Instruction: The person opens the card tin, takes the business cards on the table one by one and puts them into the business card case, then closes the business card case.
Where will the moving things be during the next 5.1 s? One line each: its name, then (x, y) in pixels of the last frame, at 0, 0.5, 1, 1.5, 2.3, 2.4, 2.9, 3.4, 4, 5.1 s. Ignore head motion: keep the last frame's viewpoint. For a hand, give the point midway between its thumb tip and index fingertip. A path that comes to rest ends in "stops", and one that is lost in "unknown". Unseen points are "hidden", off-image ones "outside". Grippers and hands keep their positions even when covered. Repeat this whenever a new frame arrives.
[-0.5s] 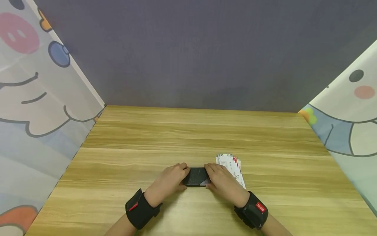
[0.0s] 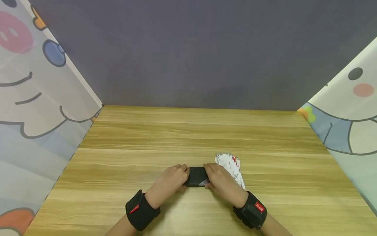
white business card with green leaves: (226, 163) (226, 163) (226, 163) (226, 163) (223, 164) (224, 164) (224, 161) (223, 159) (211, 157) (196, 168)
left hand: (184, 183) (187, 177) (185, 158) (186, 169) unknown
right hand: (204, 178) (204, 178) (204, 175) (205, 177) (222, 164) (224, 164) (223, 163) (228, 159) (217, 156) (199, 164)

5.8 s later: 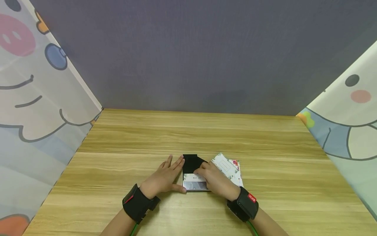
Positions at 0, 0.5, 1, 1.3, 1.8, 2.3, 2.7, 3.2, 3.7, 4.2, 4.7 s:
white business card with leafy border: (224, 165) (224, 165) (224, 165) (223, 165) (222, 164) (222, 161) (219, 158) (204, 161) (197, 168) (196, 174) (195, 178)
right hand: (200, 178) (203, 174) (223, 167) (224, 167) (223, 166) (228, 160) (225, 156) (211, 160) (202, 166) (200, 172) (200, 180)

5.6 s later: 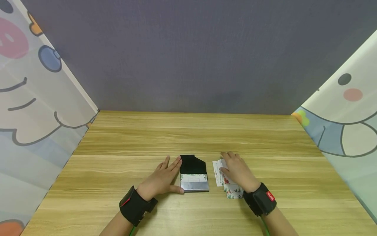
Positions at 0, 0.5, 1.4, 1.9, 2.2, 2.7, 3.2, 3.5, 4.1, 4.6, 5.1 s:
white business card with red flowers: (229, 171) (229, 171) (228, 169) (225, 166) (225, 164) (223, 162) (221, 160) (217, 160) (199, 164) (194, 171) (193, 175)
right hand: (221, 165) (227, 169) (228, 166) (229, 161) (228, 160) (229, 159) (229, 158) (224, 157) (207, 164) (197, 170) (196, 173)

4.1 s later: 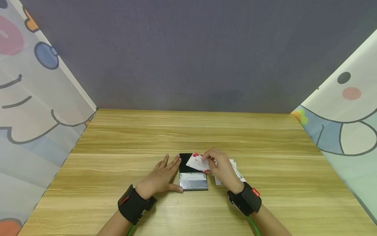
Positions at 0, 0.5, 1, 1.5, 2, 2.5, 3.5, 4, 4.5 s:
white business card with red flowers: (199, 163) (194, 169) (192, 174) (192, 177) stops
right hand: (206, 162) (196, 169) (195, 172) (195, 178) (200, 174) (218, 165) stops

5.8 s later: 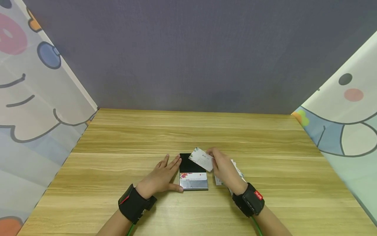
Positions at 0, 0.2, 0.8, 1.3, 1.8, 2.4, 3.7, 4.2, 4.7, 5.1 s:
white business card with green leaves: (201, 159) (197, 162) (194, 169) (193, 173) (193, 175) stops
white business card with gray print: hidden hidden (228, 168) (228, 168) (228, 168) (228, 168) (226, 168) (224, 165) (222, 164) (216, 163)
right hand: (210, 159) (205, 161) (199, 166) (198, 172) (197, 175) (197, 176) (226, 167) (226, 163) (224, 159) (219, 162)

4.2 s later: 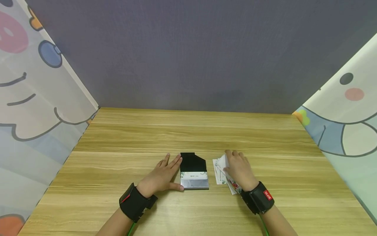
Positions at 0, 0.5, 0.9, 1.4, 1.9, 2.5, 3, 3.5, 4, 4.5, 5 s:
white business card with gray print: (225, 165) (222, 164) (216, 163) (204, 160) (198, 163) (194, 168) (193, 172) (193, 176) stops
right hand: (227, 163) (225, 158) (220, 161) (209, 162) (202, 165) (196, 167) (196, 171) (196, 178) (197, 178) (216, 166) (228, 166)

